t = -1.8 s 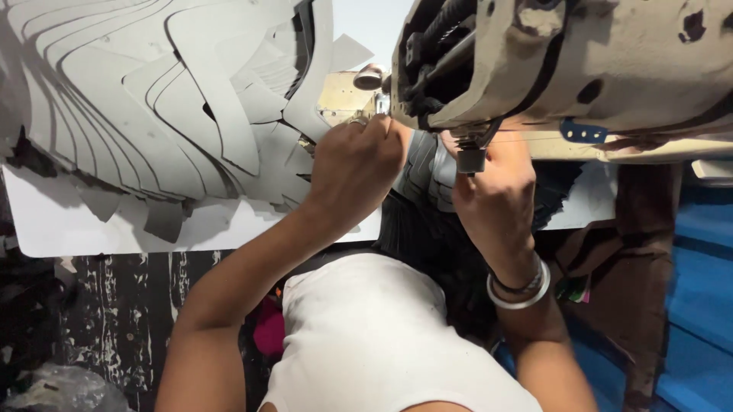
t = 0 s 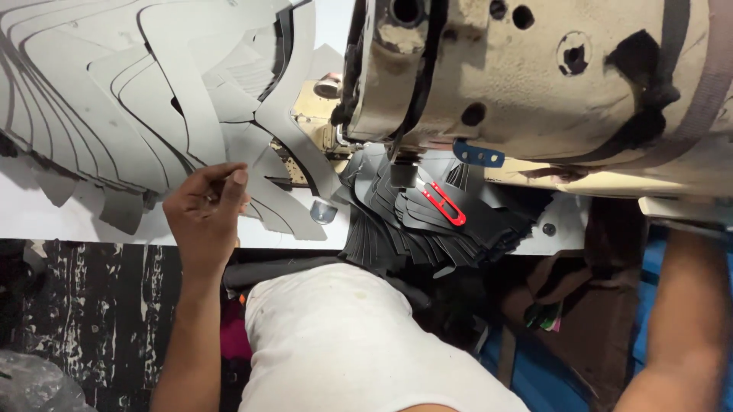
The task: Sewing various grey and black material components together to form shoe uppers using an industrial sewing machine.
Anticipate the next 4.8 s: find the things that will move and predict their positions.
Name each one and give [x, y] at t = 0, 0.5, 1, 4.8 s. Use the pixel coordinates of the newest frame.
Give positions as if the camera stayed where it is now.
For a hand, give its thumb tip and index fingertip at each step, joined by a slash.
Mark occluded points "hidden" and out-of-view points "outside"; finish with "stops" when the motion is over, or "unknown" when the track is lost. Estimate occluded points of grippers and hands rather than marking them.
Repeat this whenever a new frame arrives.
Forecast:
left hand: [242, 173]/[241, 168] [247, 175]/[247, 168] [283, 220]/[295, 212] unknown

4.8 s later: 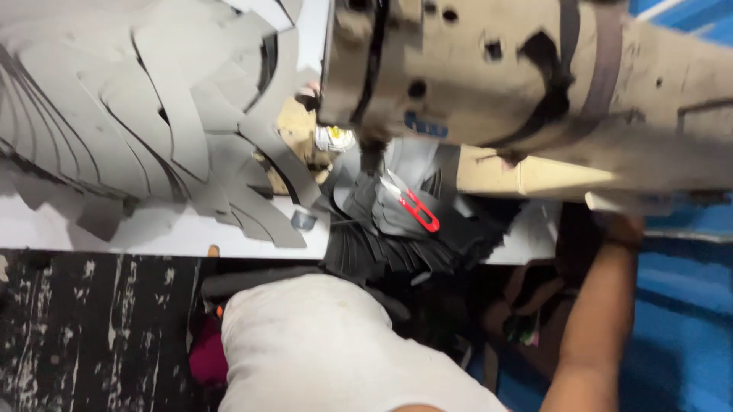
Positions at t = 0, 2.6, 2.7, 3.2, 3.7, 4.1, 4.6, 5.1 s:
right hand: [559, 216]/[563, 202] [574, 200]/[582, 188] [566, 204]/[564, 192] [549, 214]/[553, 214] [508, 299]/[519, 291] [346, 258]/[351, 238] [350, 185]/[346, 177] [381, 167]/[372, 148]

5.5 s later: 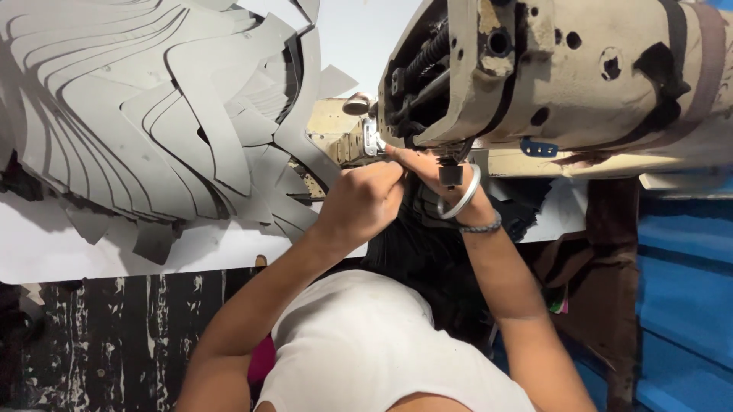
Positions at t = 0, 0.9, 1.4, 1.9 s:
red thread snips: hidden [438, 188] [438, 191] [344, 208]
left hand: [396, 179]/[391, 183] [272, 220]/[272, 218] [264, 233]/[263, 233] [242, 255]/[244, 259]
right hand: [406, 162]/[389, 144] [442, 191]/[457, 181] [435, 193]/[440, 186] [347, 197]/[328, 191]

